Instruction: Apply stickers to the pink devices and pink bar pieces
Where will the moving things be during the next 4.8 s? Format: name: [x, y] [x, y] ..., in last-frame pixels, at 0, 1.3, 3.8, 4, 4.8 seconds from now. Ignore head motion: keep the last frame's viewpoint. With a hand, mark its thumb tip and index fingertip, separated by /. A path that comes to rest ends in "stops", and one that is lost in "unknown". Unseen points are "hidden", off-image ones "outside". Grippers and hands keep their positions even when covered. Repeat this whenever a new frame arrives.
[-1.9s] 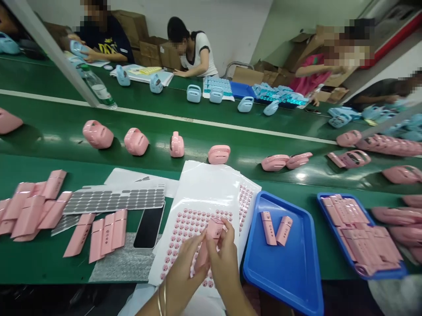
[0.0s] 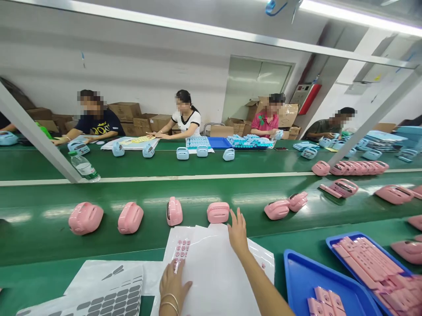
stack of round pink sticker sheets: [211, 276] [203, 292] outside stops
gray oval sticker sheet: [86, 303] [86, 303] [86, 303] outside outside
pink device with handle: [131, 218] [131, 218] hidden outside outside
gray oval sticker: hidden hidden [98, 295] [96, 296] outside
left hand: [183, 281]/[181, 263] [165, 295]/[168, 290] unknown
right hand: [232, 225]/[232, 215] [235, 285]/[243, 271] outside/[95, 300] outside/[95, 298] outside

